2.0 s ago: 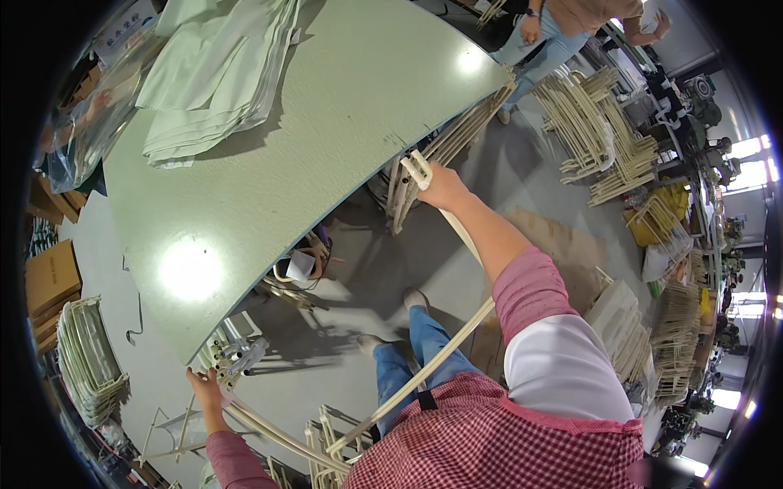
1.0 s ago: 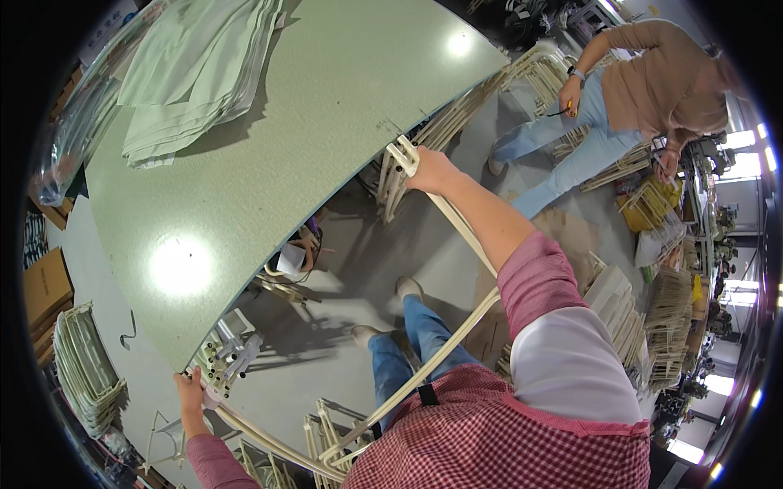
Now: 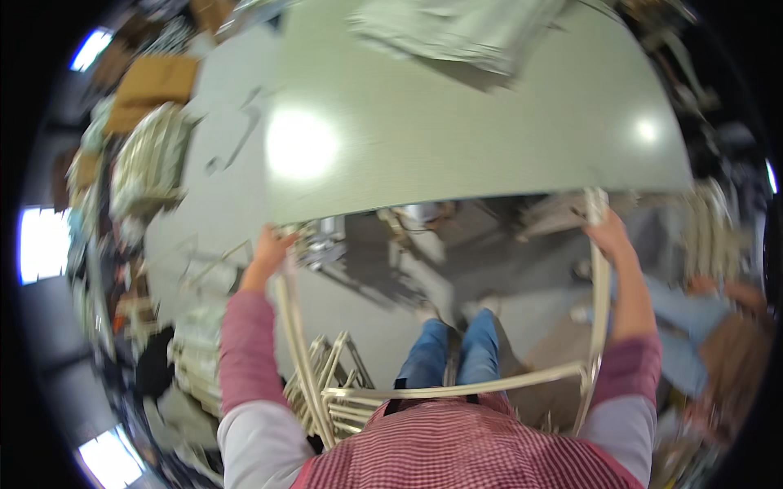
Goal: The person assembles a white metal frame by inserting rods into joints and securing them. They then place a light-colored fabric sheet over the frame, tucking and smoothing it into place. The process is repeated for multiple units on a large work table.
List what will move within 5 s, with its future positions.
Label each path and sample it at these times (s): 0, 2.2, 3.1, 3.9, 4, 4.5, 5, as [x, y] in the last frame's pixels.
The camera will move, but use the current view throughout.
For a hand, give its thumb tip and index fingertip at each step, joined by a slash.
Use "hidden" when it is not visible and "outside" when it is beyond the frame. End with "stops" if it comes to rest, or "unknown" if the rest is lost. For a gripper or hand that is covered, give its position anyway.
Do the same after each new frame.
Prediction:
white metal folding frame: [453, 391] [476, 96] [605, 27] [564, 85] [535, 112] outside [465, 37]

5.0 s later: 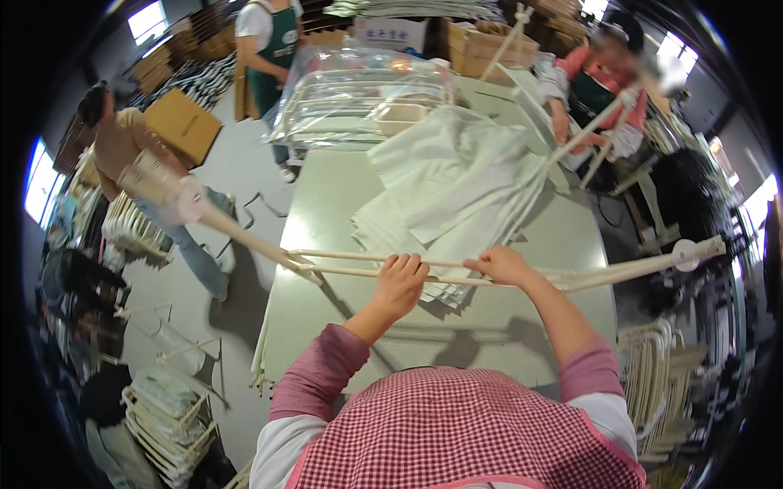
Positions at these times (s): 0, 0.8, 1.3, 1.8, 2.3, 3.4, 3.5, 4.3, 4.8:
white metal folding frame: [443, 270] [430, 215] [432, 207] stops
pale green fabric sheet: [450, 189] [447, 191] [440, 221] [400, 244] [437, 319] [433, 306] [433, 314] [434, 279] [434, 282]
left hand: [422, 279]/[419, 275] [415, 343]/[398, 334] [393, 296]/[393, 269] [289, 256]/[285, 250] [320, 384]/[321, 380] [405, 287]/[404, 263] [412, 294]/[411, 273] [376, 212]/[372, 212] [358, 194]/[359, 195]
right hand: [464, 262]/[490, 273] [419, 254]/[419, 251] [405, 294]/[401, 289] [532, 228]/[528, 220] [519, 392]/[521, 386] [465, 291]/[475, 288] [463, 298]/[474, 297] [506, 212]/[508, 209] [495, 209]/[494, 206]

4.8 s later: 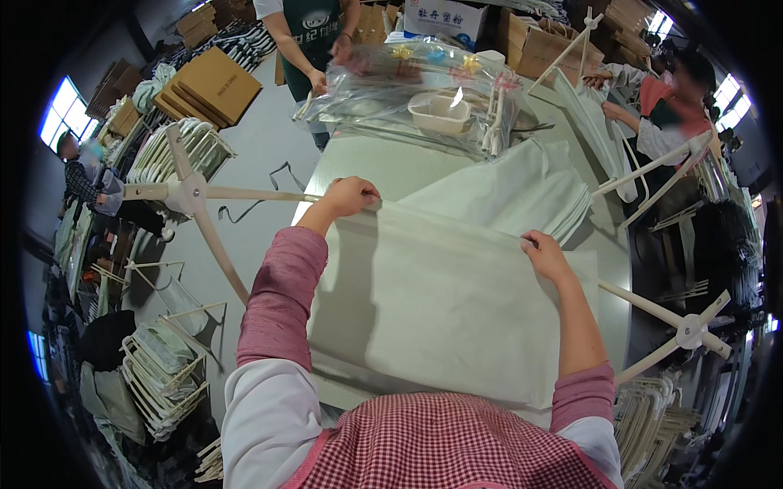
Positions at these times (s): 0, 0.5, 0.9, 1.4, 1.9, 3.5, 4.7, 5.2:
white metal folding frame: [453, 224] [453, 224] [453, 224] [458, 241] [459, 241] [418, 217] stops
pale green fabric sheet: [443, 306] [437, 305] [440, 309] [435, 310] [446, 311] [397, 302] [405, 291] [428, 306]
left hand: [374, 199]/[375, 198] [379, 202]/[366, 207] [373, 207]/[357, 218] [375, 205]/[357, 221] [359, 205]/[347, 217] [313, 222]/[302, 222] [326, 208]/[328, 217] [295, 202]/[298, 209]
right hand: [525, 244]/[525, 239] [496, 255]/[509, 254] [511, 262]/[531, 266] [565, 260]/[571, 275] [575, 260]/[578, 261] [423, 239]/[454, 240] [448, 239]/[468, 240] [565, 275]/[569, 264]

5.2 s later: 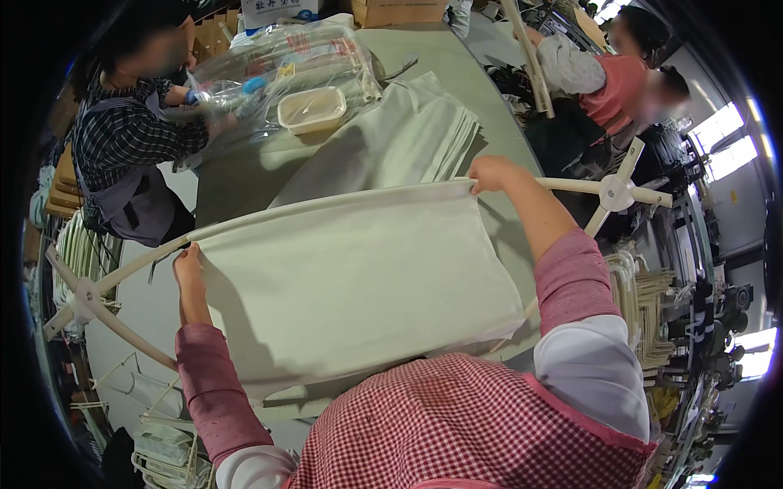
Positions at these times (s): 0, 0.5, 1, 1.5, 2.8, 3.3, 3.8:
white metal folding frame: [336, 200] [323, 187] [336, 174] [342, 168] [345, 172] [344, 173] [338, 174]
pale green fabric sheet: [355, 281] [331, 278] [330, 298] [335, 280] [344, 284] [373, 287] [388, 281]
left hand: [193, 240]/[199, 245] [249, 298]/[244, 292] [255, 380]/[236, 384] [281, 371]/[285, 358] [303, 342]/[308, 338] [297, 351]/[305, 352] [356, 361]/[352, 341]
right hand: [476, 195]/[477, 184] [444, 202]/[439, 183] [421, 351]/[410, 320] [446, 335]/[434, 314] [384, 347]/[372, 336] [407, 349]/[402, 341] [396, 348]/[390, 335]

